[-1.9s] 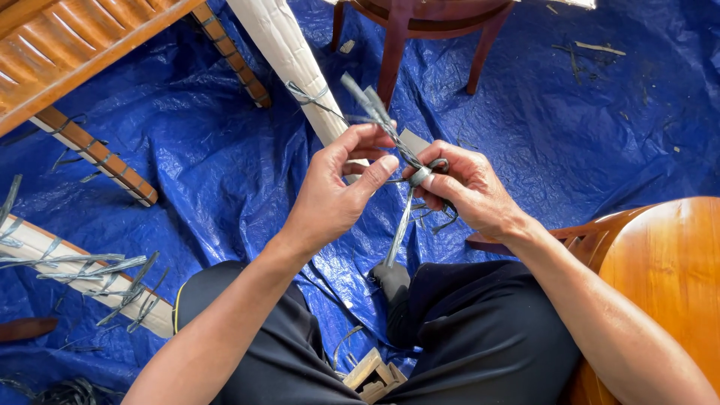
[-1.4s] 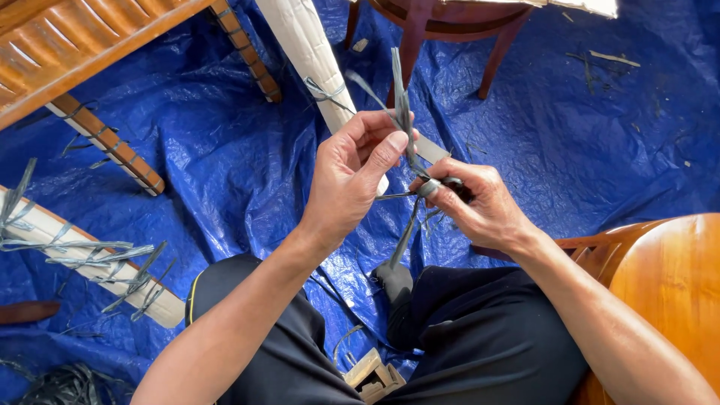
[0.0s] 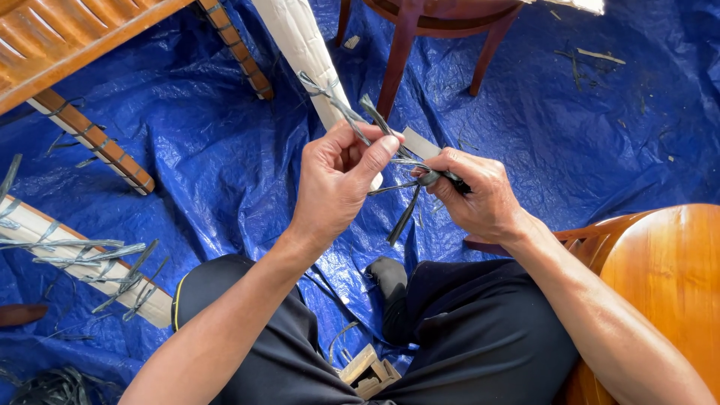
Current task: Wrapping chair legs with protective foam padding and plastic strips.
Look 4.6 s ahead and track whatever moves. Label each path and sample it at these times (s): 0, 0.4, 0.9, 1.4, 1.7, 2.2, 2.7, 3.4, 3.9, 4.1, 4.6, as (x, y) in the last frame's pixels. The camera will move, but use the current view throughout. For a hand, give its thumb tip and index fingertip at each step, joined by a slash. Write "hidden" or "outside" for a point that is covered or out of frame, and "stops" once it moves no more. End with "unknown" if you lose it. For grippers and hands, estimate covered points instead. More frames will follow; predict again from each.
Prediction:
bundle of grey plastic strips: (425, 180) (423, 176) (412, 201) (363, 233) stops
grey plastic strip: (377, 126) (336, 115) (270, 107) (260, 117) (314, 113) (359, 52) (306, 62) (324, 82) (318, 93) (314, 74) (312, 53)
left hand: (392, 142)/(395, 142) (309, 99)/(318, 102) (207, 77)/(225, 89) (195, 72)/(219, 81) (292, 91)/(307, 98) (294, 74)/(305, 70) (292, 57)/(309, 60) (279, 80)/(284, 77) (326, 98)/(325, 69) (315, 79)/(313, 64) (316, 97)/(308, 98)
right hand: (425, 182)/(420, 170) (428, 174)/(422, 173) (415, 194)/(423, 204) (406, 206)/(410, 191) (348, 160)/(336, 133) (382, 42)/(377, 52) (355, 57)/(346, 50) (355, 71)/(342, 61) (316, 95)/(316, 86) (349, 60)/(344, 41) (333, 63)/(335, 52)

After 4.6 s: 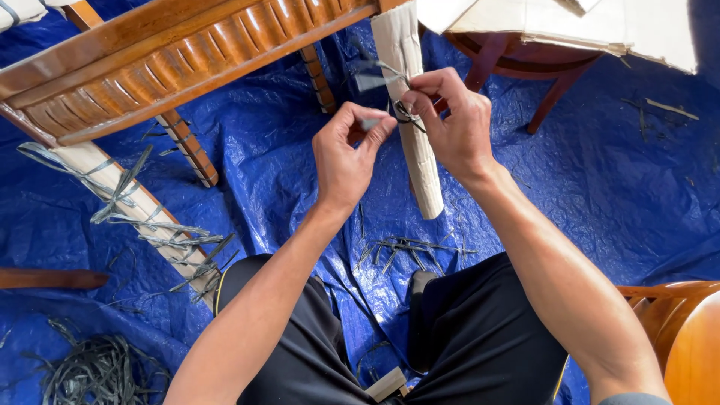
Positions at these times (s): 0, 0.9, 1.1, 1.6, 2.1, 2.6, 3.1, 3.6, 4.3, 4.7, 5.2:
grey plastic strip: (394, 81) (397, 102) (399, 115) (409, 115) (406, 94) (405, 92) (402, 91) (392, 84) (398, 85) (402, 91) (405, 91)
left hand: (391, 120)/(384, 120) (394, 97)/(396, 98) (397, 96)/(389, 101) (402, 95)/(408, 113) (361, 88)/(377, 89) (352, 82)/(364, 90) (349, 84)/(362, 92) (405, 94)/(400, 87) (407, 84)/(403, 64) (388, 97)/(384, 94) (394, 93)/(399, 80)
right hand: (411, 91)/(414, 82) (404, 109)/(408, 104) (407, 116)/(401, 103) (411, 113)/(416, 106) (426, 92)/(435, 96) (421, 99)/(420, 88) (423, 88)/(422, 85) (401, 83)/(406, 80) (399, 95)/(402, 90) (409, 75)/(405, 84) (405, 91)/(405, 86)

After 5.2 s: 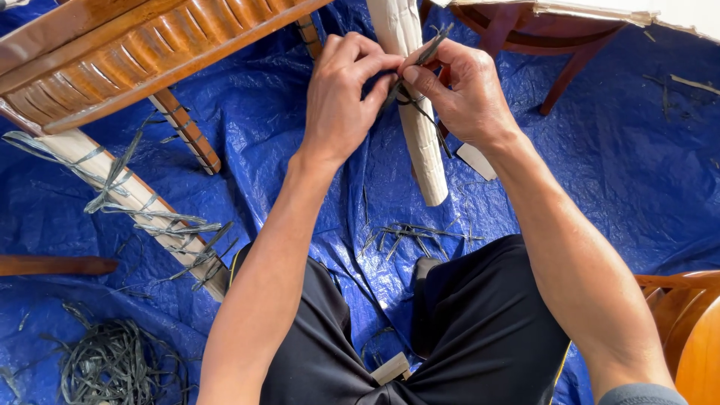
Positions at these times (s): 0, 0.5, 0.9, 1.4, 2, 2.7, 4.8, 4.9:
grey plastic strip: (405, 73) (412, 74) (416, 74) (415, 76) (411, 77) (410, 72) (388, 89) (388, 89)
left hand: (393, 75)/(399, 60) (406, 70)/(398, 64) (408, 72)/(401, 70) (407, 68)/(409, 55) (405, 71)/(398, 63) (388, 69)/(379, 63) (369, 80)/(362, 66) (366, 85)/(366, 67)
right hand: (405, 73)/(406, 67) (416, 79)/(415, 63) (416, 67)/(420, 55) (424, 73)/(425, 64) (408, 77)/(419, 66) (424, 70)/(433, 68) (458, 176)/(453, 171) (461, 158)/(466, 159)

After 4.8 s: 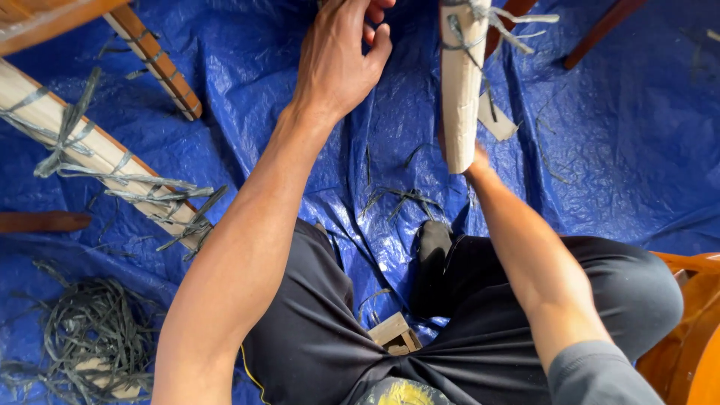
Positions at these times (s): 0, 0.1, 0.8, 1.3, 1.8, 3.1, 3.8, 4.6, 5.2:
grey plastic strip: hidden (483, 112) outside outside outside outside outside (414, 8) (422, 7)
left hand: (386, 28)/(381, 8) (383, 34)/(385, 10) outside outside (419, 13)/(402, 12) outside (443, 2)/outside (400, 1)/(400, 0) outside/(420, 7)
right hand: (464, 140)/(459, 134) (470, 120)/(475, 122) outside outside outside outside (414, 19)/(413, 8) (423, 15)/outside (427, 13)/(426, 4)

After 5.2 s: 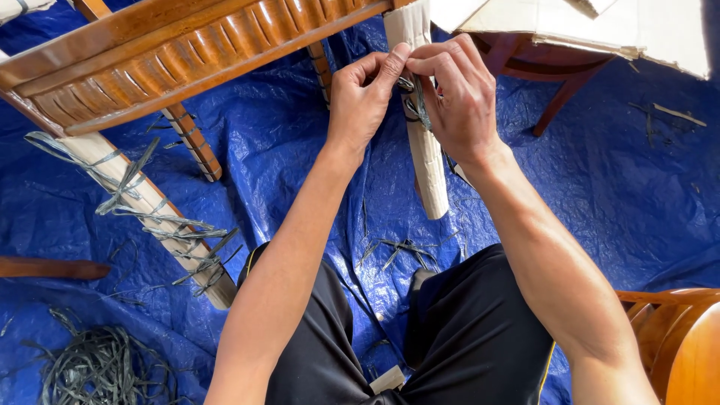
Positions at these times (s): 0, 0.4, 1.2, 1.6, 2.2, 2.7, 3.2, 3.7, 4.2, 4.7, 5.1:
grey plastic strip: (412, 68) (412, 60) (413, 58) (408, 58) (427, 31) (428, 47) (426, 54) (422, 53) stops
left hand: (404, 51)/(412, 69) (362, 53)/(373, 59) (357, 60)/(366, 64) (381, 68)/(384, 71) (412, 55)/(407, 40) (397, 69)/(391, 67) (406, 67)/(407, 55) (406, 60)/(398, 66) (401, 54)/(403, 61) (390, 53)/(395, 60) (386, 52)/(391, 57)
right hand: (415, 72)/(414, 65) (434, 54)/(442, 59) (422, 58)/(428, 60) (415, 47)/(421, 47) (406, 66)/(406, 58) (413, 58)/(410, 61) (417, 70)/(417, 61) (410, 60)/(419, 50) (409, 69)/(417, 60) (418, 62)/(427, 60) (426, 62)/(434, 63)

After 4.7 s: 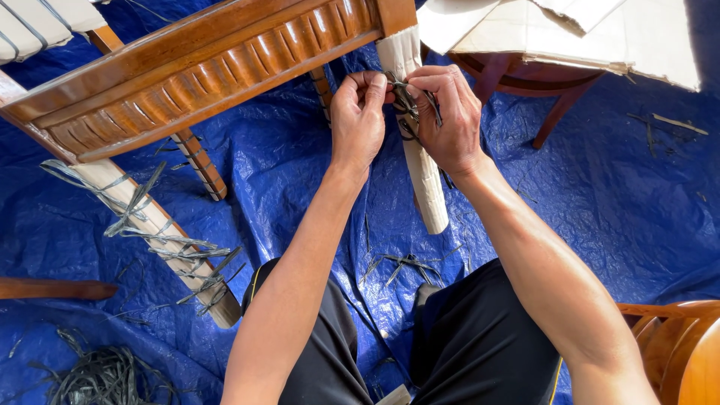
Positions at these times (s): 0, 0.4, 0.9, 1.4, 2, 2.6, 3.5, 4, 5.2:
bundle of grey plastic strips: (404, 264) (404, 264) (404, 264) (404, 264) (404, 264) (373, 242) (426, 142) (408, 155) (404, 279)
grey plastic strip: (401, 85) (402, 83) (404, 84) (430, 77) stops
grey plastic strip: hidden hidden hidden hidden hidden hidden (397, 101) (376, 102) (367, 121)
left hand: (382, 75)/(388, 80) (378, 73)/(384, 78) (373, 71)/(380, 77) (372, 92)/(366, 84) (382, 94)/(378, 104) (396, 107)/(392, 101) (389, 104)/(395, 114) (392, 112)/(400, 111) (366, 92)/(386, 107)
right hand: (409, 84)/(417, 82) (416, 84)/(424, 85) (415, 86)/(421, 84) (482, 115)/(489, 104) (409, 244)/(408, 232) (380, 250)/(381, 246) (399, 147)/(384, 154) (394, 159)/(400, 166) (402, 186)/(412, 198)

